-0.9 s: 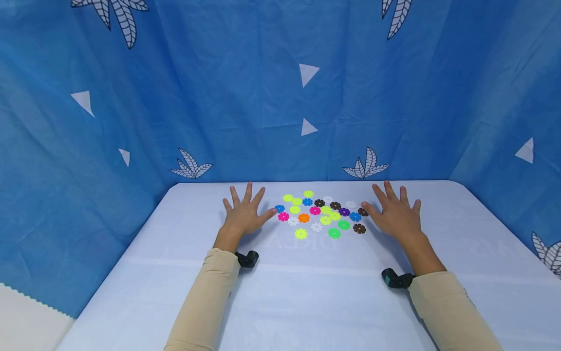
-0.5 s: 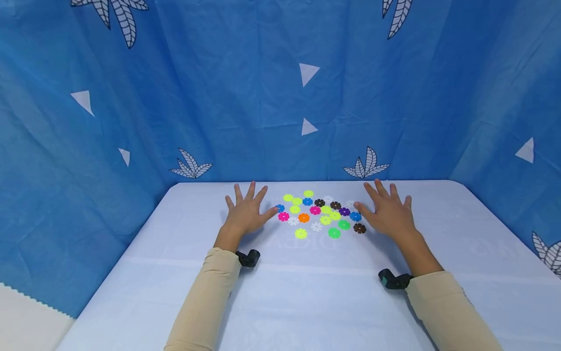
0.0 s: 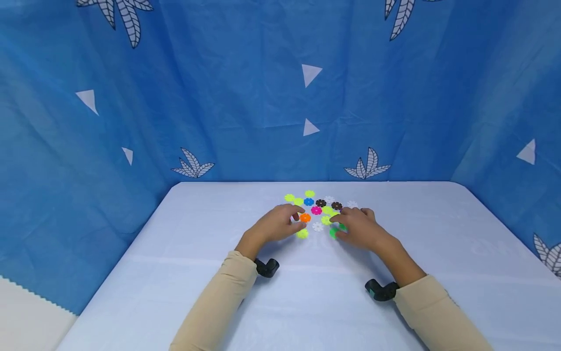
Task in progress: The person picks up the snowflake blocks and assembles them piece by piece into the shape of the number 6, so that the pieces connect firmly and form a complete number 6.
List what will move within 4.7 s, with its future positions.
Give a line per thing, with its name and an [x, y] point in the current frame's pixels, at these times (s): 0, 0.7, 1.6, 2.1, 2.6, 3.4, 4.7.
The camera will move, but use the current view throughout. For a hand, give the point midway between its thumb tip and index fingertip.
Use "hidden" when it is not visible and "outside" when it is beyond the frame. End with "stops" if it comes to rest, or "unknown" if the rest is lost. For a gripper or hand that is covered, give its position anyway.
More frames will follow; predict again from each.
yellow snowflake block: [302, 234] [303, 233] [312, 237] stops
green snowflake block: [334, 233] [332, 233] [321, 235] stops
brown snowflake block: [361, 228] [361, 228] [361, 228] [361, 228] [361, 228] hidden [338, 229]
left hand: [304, 221] [304, 236] [312, 237] stops
right hand: [333, 232] [332, 236] [325, 238] [324, 240] [322, 241] [331, 231] [342, 229]

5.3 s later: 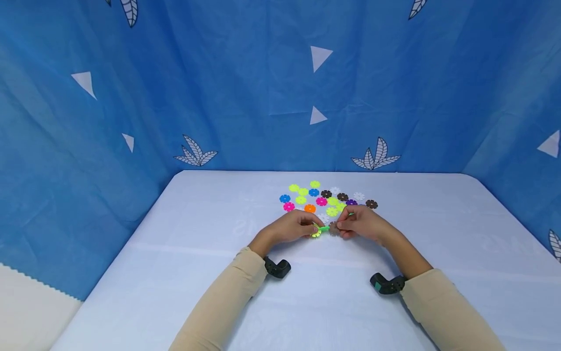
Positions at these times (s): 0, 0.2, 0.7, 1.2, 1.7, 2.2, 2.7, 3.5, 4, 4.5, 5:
brown snowflake block: [334, 227] [334, 227] [332, 229] [328, 228] [323, 223] [324, 223] [326, 224] [326, 226] stops
green snowflake block: hidden hidden hidden hidden [350, 217] [349, 221] [337, 224] [336, 225] [335, 226] [333, 227] [329, 225]
right hand: [338, 227] [337, 227] [334, 229] [341, 220] [354, 218] [354, 219] [343, 227] [340, 229] [338, 229] [335, 230] [332, 228]

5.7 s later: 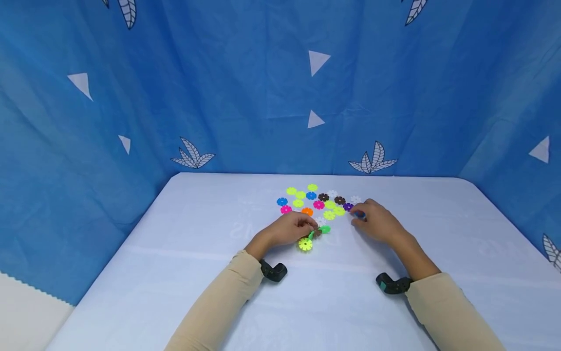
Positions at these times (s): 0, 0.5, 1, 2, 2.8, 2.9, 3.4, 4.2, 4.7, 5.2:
blue snowflake block: [359, 214] [360, 215] [352, 222] [338, 223] [333, 227] [333, 228] [331, 229] [329, 231] [324, 229] [323, 229]
right hand: [353, 219] [362, 218] [354, 220] [340, 221] [336, 226] [335, 227] [334, 228] [331, 228] [331, 216] [336, 223]

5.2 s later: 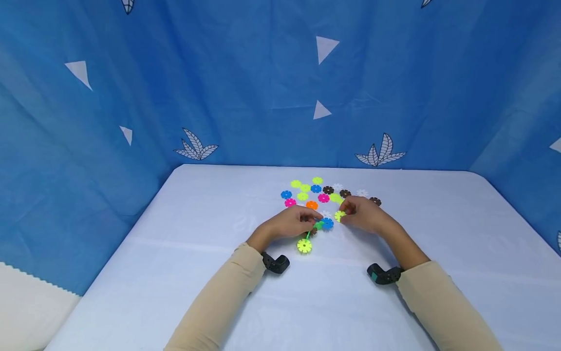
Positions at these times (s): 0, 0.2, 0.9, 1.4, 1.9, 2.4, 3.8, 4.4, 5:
yellow snowflake block: [339, 216] [342, 219] [337, 220] [337, 222] [335, 221] [334, 222] [329, 221] stops
white snowflake block: [325, 214] [325, 214] [325, 214] [325, 214] [325, 214] [325, 214] hidden [340, 220] [339, 222]

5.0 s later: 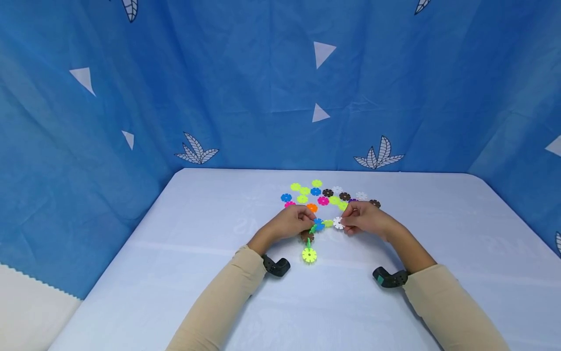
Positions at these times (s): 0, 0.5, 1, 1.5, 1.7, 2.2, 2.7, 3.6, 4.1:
brown snowflake block: [374, 204] [374, 204] [374, 204] [374, 204] [374, 203] [374, 203] [370, 209] [340, 223] [338, 224]
right hand: [343, 222] [341, 224] [339, 225] [339, 223] [350, 213] [378, 204] [374, 208] [345, 225] [342, 226]

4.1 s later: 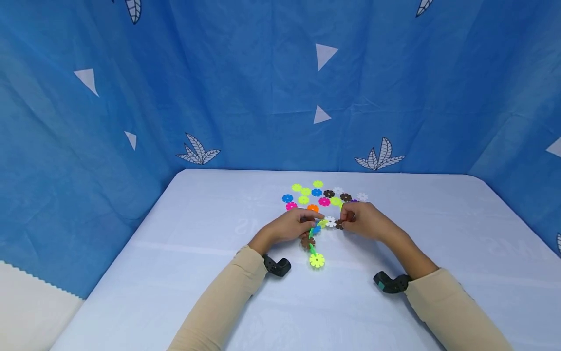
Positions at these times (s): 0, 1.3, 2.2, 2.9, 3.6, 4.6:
yellow snowflake block: [317, 260] [316, 262] [318, 263] [326, 260] [333, 271] [330, 272]
green snowflake block: [313, 251] [312, 252] [314, 253] [319, 252] [323, 264] [320, 265]
brown snowflake block: [308, 242] [308, 244] [309, 245] [312, 245] [314, 258] [311, 258]
green snowflake block: [311, 234] [312, 236] [312, 236] [313, 235] [312, 248] [309, 248]
blue snowflake block: [316, 230] [316, 231] [316, 231] [315, 229] [310, 240] [308, 240]
yellow snowflake block: [323, 223] [322, 224] [322, 224] [318, 221] [316, 232] [314, 232]
brown snowflake block: [339, 224] [339, 224] [338, 223] [334, 218] [331, 225] [328, 227]
yellow snowflake block: [341, 205] [341, 205] [348, 214] [348, 219] [340, 227] [339, 227]
right hand: [343, 227] [346, 225] [349, 215] [352, 218] [342, 224] [339, 225]

